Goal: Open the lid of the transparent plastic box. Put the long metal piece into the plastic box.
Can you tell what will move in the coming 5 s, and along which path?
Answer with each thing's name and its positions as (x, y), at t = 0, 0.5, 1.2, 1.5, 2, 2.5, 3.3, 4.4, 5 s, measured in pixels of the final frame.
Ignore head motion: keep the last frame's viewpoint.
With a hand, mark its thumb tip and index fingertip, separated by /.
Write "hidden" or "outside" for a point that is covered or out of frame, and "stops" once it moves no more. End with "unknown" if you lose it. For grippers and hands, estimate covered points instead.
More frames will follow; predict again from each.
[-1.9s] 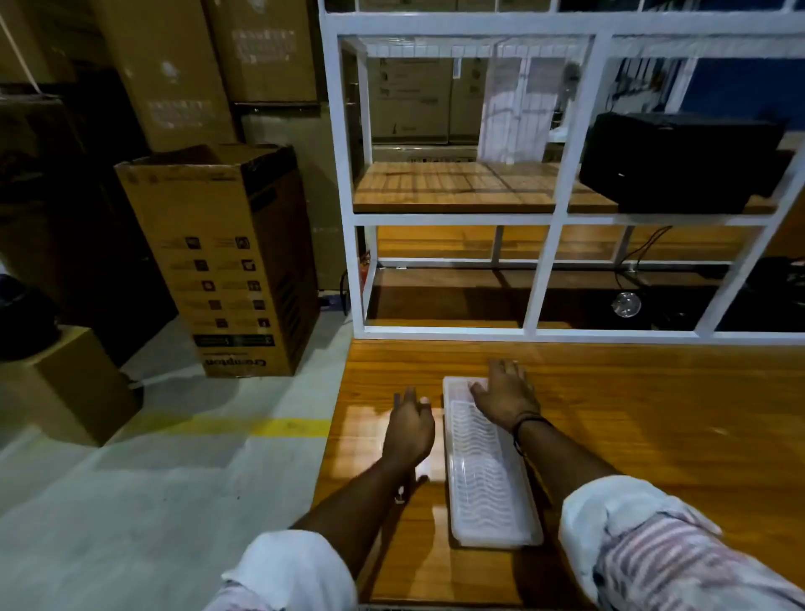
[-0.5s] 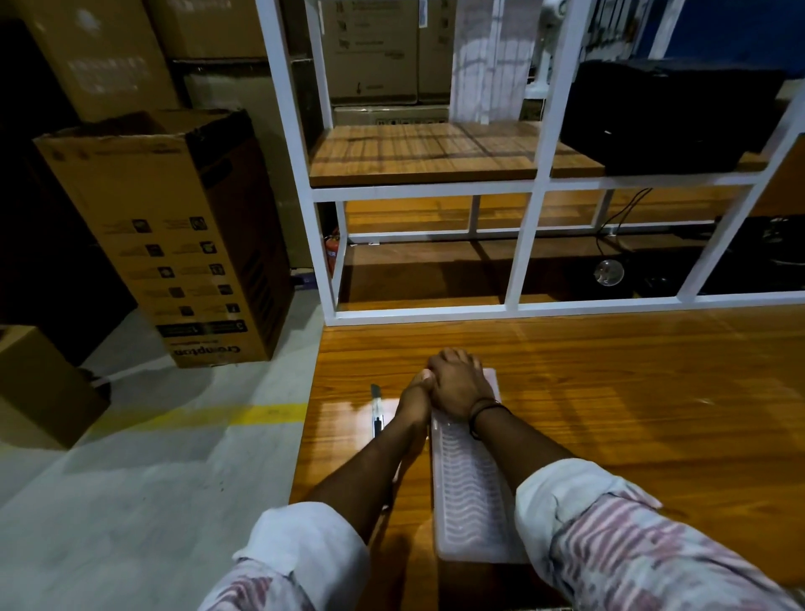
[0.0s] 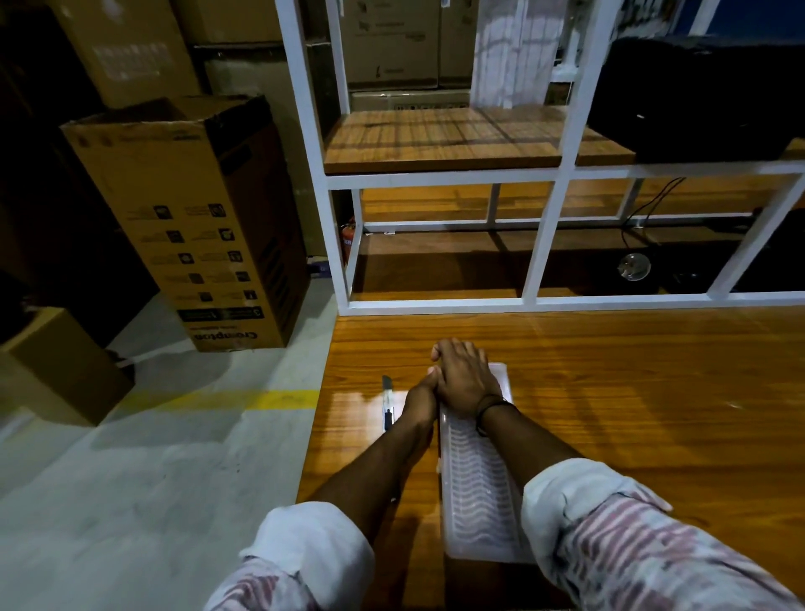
transparent plastic lid: (484, 457) (479, 456) (475, 451) (479, 448) (550, 445) (551, 460) (544, 460) stops
long metal utility knife: (389, 415) (389, 415) (389, 415) (389, 415) (389, 415) (389, 415) (389, 425) (384, 424) (448, 385)
left hand: (435, 373)/(451, 376) (421, 391)/(428, 374) (432, 417)/(453, 413) (443, 434)/(458, 411) (446, 430)/(460, 423) (438, 426)/(454, 428) (399, 452)/(376, 460) (389, 441)/(377, 461) (444, 426)/(468, 424)
right hand: (435, 369)/(435, 359) (432, 361)/(457, 336) (425, 462)/(471, 396) (431, 448)/(470, 397) (557, 416)/(535, 410) (580, 439)/(579, 417) (408, 426)/(397, 427) (382, 411)/(378, 412) (454, 362)/(445, 365)

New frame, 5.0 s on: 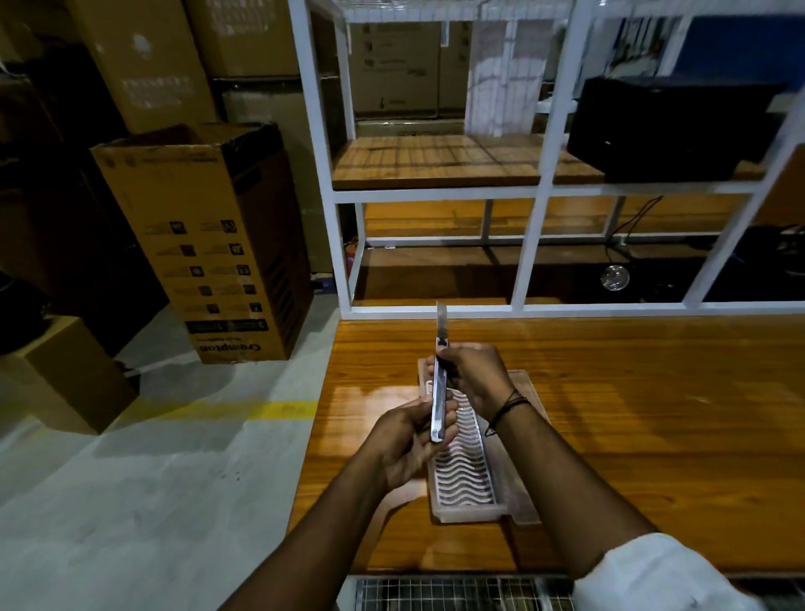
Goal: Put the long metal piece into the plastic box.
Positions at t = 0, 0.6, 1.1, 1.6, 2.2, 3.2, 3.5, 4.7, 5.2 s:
long metal utility knife: (440, 378) (459, 381) (458, 381) (460, 384) (460, 390) (455, 398) (453, 403) (453, 432) (450, 437)
left hand: (434, 404)/(455, 403) (453, 405)/(469, 403) (451, 397)/(467, 393) (455, 397)/(471, 393) (456, 400)/(472, 395) (459, 415)/(473, 398) (454, 426)/(472, 401) (432, 418)/(428, 399) (432, 419)/(432, 403)
right hand: (444, 350)/(436, 354) (460, 360)/(449, 358) (461, 377)/(449, 365) (462, 395)/(458, 368) (465, 408)/(461, 370) (453, 415)/(456, 388) (453, 420)/(450, 391) (454, 428)/(452, 420) (451, 425)/(448, 417)

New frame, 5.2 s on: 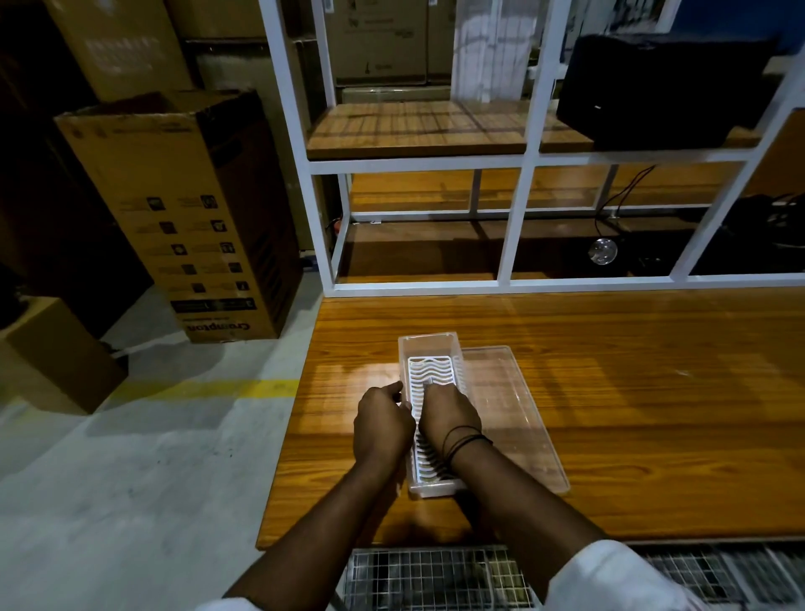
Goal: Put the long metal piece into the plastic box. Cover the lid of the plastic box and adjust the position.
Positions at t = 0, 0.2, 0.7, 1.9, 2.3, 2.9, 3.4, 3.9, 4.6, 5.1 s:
transparent plastic lid: (508, 417) (508, 417) (509, 420) (482, 389) (453, 397) (450, 408) (443, 408) stops
left hand: (410, 396)/(410, 380) (413, 397)/(413, 383) (467, 413)/(460, 385) (430, 402)/(418, 374) (408, 406)/(405, 380) (410, 395)/(405, 380) (411, 398)/(407, 378) (408, 404)/(407, 389) (414, 475)/(409, 475) (412, 463)/(418, 467)
right hand: (430, 401)/(428, 394) (434, 407)/(429, 401) (503, 399)/(522, 385) (465, 371)/(470, 350) (415, 394)/(429, 368) (460, 380)/(486, 367) (459, 382)/(472, 370) (459, 383)/(468, 378) (479, 450)/(483, 467) (476, 440)/(481, 460)

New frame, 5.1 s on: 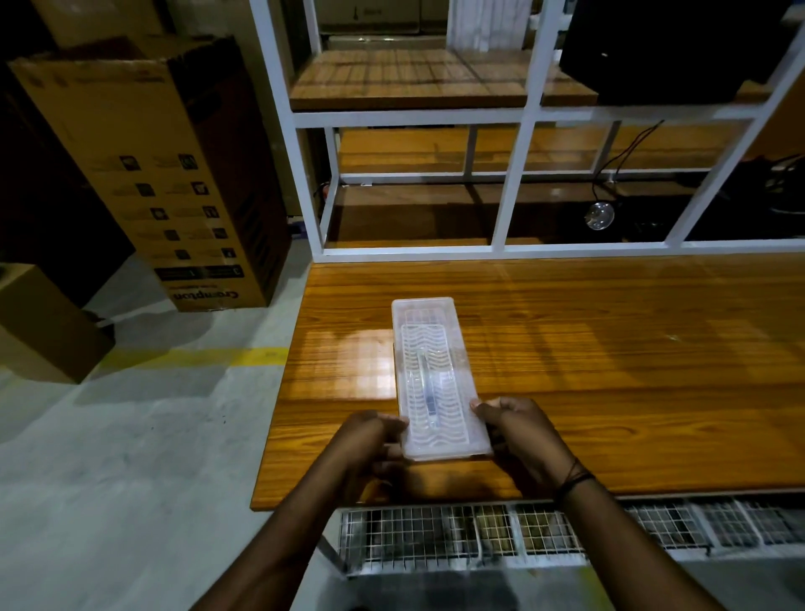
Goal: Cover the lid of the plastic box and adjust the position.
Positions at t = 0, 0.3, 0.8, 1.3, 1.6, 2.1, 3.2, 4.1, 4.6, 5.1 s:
left hand: (405, 426)/(411, 430) (397, 367)/(400, 375) (396, 372)/(403, 374) (400, 316)/(399, 328) (394, 318)/(398, 327) (398, 295)/(395, 307) (400, 355)/(398, 364) (400, 359)/(402, 362) (401, 369)/(399, 366) (402, 371)/(411, 380)
right hand: (468, 403)/(473, 423) (457, 351)/(461, 372) (457, 358)/(459, 367) (447, 307)/(451, 320) (444, 312)/(444, 320) (442, 291)/(446, 305) (453, 352)/(453, 363) (454, 351)/(460, 368) (454, 360)/(452, 366) (455, 354)/(449, 371)

